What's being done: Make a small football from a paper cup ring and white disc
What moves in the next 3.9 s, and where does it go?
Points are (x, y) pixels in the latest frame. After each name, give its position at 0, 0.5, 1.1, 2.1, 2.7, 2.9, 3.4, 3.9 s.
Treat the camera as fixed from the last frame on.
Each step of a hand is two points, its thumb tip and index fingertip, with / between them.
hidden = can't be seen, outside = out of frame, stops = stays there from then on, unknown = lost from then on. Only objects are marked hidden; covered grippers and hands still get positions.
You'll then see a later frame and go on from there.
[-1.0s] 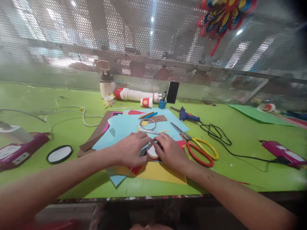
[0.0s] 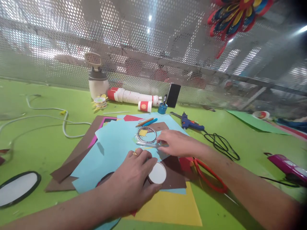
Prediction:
paper cup ring with white disc: (157, 173) (156, 172) (156, 172) (155, 170) (156, 171) (155, 171) (156, 159) (154, 154)
white pen: (150, 145) (150, 146) (205, 142) (180, 148) (174, 171) stops
stack of colored paper sheets: (130, 157) (130, 157) (130, 157) (130, 157) (130, 157) (136, 158) (140, 152) (141, 150)
left hand: (157, 181)/(156, 174) (157, 184)/(155, 171) (158, 183)/(157, 160) (156, 180)/(157, 157) (145, 185)/(161, 165) (145, 185)/(160, 167) (155, 168)/(159, 162) (155, 163)/(159, 156)
right hand: (161, 146)/(160, 147) (165, 148)/(163, 150) (195, 141)/(199, 142) (177, 142)/(168, 138) (191, 183)/(183, 173) (183, 183)/(177, 180) (180, 160)/(175, 161) (191, 212)/(191, 213)

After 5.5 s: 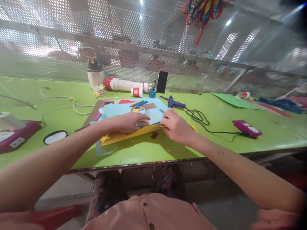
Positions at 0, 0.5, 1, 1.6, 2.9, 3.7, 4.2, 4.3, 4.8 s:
paper cup ring with white disc: hidden hidden hidden hidden (142, 126) (142, 124) (137, 120) hidden hidden
left hand: (137, 128)/(150, 120) (138, 128)/(149, 120) (141, 135)/(150, 124) (138, 130)/(149, 123) (132, 137)/(147, 124) (134, 129)/(144, 124) (134, 125)/(145, 121) (134, 127)/(145, 121) (129, 126)/(144, 118)
right hand: (163, 124)/(162, 129) (161, 124)/(156, 124) (161, 124)/(153, 121) (154, 141)/(158, 139) (156, 141)/(151, 134) (175, 139)/(174, 141) (152, 135)/(150, 138) (152, 130)/(151, 134) (151, 124)/(152, 128)

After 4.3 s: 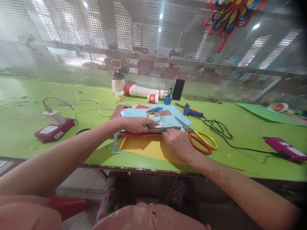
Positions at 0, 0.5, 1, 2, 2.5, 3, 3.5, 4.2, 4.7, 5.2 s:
left hand: (150, 132)/(160, 127) (144, 131)/(159, 124) (148, 128)/(159, 124) (145, 130)/(160, 125) (152, 130)/(159, 123) (143, 132)/(159, 126) (142, 133)/(160, 126) (144, 131)/(159, 127) (146, 146)/(160, 138) (154, 139)/(158, 127)
right hand: (167, 137)/(165, 141) (166, 131)/(167, 135) (164, 159)/(164, 159) (167, 141)/(164, 141) (167, 134)/(167, 137) (151, 149)/(150, 150) (121, 162)/(126, 151) (124, 154)/(126, 160) (167, 150)/(157, 151) (162, 128)/(158, 127)

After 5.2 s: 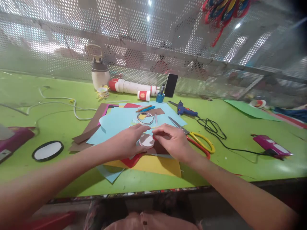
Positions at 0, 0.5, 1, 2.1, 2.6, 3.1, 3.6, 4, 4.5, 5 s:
small red paper hexagon: (148, 140) (148, 144) (148, 145) (149, 146) (150, 148) (149, 146) stops
left hand: (147, 147)/(150, 132) (146, 150)/(148, 125) (146, 150)/(148, 129) (148, 151)/(151, 128) (148, 151)/(153, 129) (148, 151)/(152, 129) stops
right hand: (156, 135)/(152, 134) (163, 133)/(158, 132) (149, 152)/(146, 146) (152, 145)/(151, 145) (152, 147)/(153, 147) (151, 144)/(154, 150) (151, 145)/(150, 150) (150, 145)/(149, 149) (154, 152)/(155, 149) (153, 171)/(151, 149)

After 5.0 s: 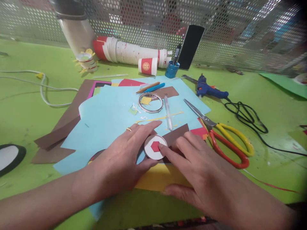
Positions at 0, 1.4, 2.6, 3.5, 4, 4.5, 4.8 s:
right hand: (163, 185)/(159, 152) (166, 164)/(159, 147) (162, 163)/(154, 150) (161, 161)/(155, 149) (164, 163)/(156, 150) (166, 164)/(153, 153) (167, 165)/(153, 154)

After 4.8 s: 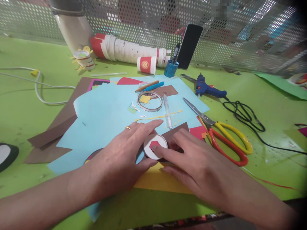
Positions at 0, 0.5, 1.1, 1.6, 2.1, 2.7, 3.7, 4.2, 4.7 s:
right hand: (167, 163)/(153, 153) (167, 164)/(152, 152) (167, 161)/(155, 150) (171, 149)/(166, 149) (169, 152)/(157, 148) (162, 165)/(152, 152) (169, 163)/(162, 157) (164, 166)/(154, 153) (161, 170)/(151, 154)

